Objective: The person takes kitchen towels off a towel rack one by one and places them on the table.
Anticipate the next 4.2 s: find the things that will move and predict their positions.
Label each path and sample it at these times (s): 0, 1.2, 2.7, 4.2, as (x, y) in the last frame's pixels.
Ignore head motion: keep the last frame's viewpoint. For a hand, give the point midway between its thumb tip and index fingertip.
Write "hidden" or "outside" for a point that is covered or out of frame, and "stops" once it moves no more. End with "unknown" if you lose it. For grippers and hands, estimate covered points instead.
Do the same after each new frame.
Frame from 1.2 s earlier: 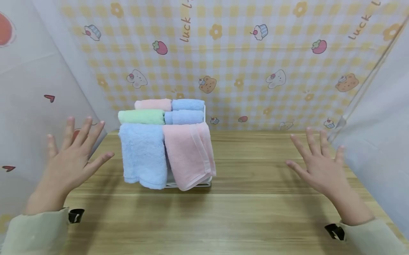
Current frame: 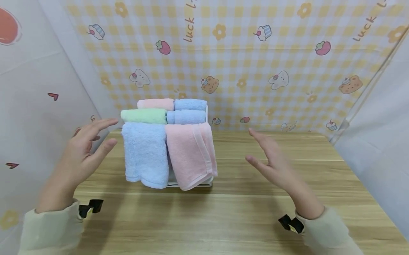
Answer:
pink towel: (191, 154) (191, 154) (191, 154) (198, 121)
left hand: (113, 130) (121, 135) stops
right hand: (246, 144) (205, 138) (190, 135) (212, 107)

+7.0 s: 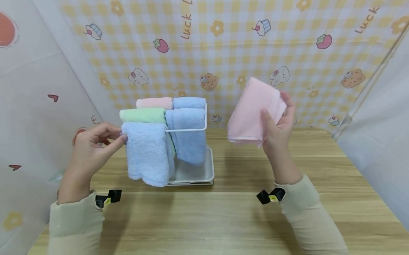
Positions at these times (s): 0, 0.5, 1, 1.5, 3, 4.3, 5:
pink towel: (255, 113) (244, 131) (231, 141) (227, 144) (231, 147) stops
right hand: (270, 100) (249, 118) (231, 126) (224, 129) (243, 131) (181, 147) (154, 139)

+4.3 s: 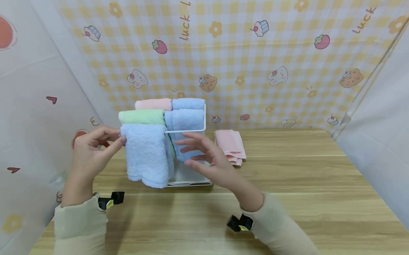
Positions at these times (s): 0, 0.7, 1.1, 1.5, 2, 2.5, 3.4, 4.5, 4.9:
fluffy light blue towel: (146, 155) (146, 155) (146, 154) (146, 153) (151, 154) (169, 151) (187, 137) (206, 111) (222, 106)
right hand: (180, 148) (153, 140) (144, 136) (144, 136) (151, 137) (172, 135) (199, 123) (230, 104) (250, 100)

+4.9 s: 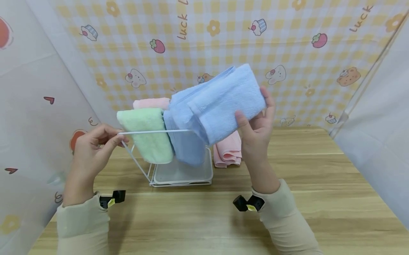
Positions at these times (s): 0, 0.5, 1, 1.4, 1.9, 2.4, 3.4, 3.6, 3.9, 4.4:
fluffy light blue towel: (220, 105) (237, 102) (255, 104) (259, 112) (265, 131) (263, 144) (255, 142) (255, 144) (255, 145) (256, 148)
right hand: (248, 99) (265, 96) (275, 93) (271, 102) (267, 115) (259, 123) (251, 124) (250, 127) (252, 131) (254, 139)

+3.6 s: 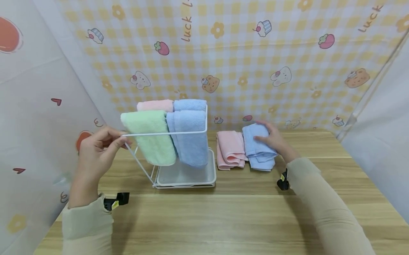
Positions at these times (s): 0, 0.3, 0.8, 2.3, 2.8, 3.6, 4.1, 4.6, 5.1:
fluffy light blue towel: (259, 147) (260, 147) (260, 150) (250, 151) stops
right hand: (254, 129) (257, 133) (258, 141) (217, 115) (187, 114) (185, 119) (186, 118) (186, 116) (185, 113)

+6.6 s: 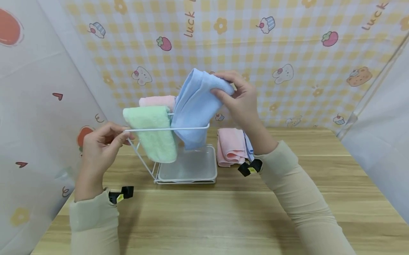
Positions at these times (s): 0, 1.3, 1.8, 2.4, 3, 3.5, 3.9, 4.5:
light blue hemmed towel: (199, 103) (221, 88) (231, 85) (253, 95) (286, 126) (308, 148) (303, 155) (294, 146)
right hand: (210, 83) (248, 72) (260, 71) (281, 78) (306, 107) (319, 125) (305, 130) (293, 121)

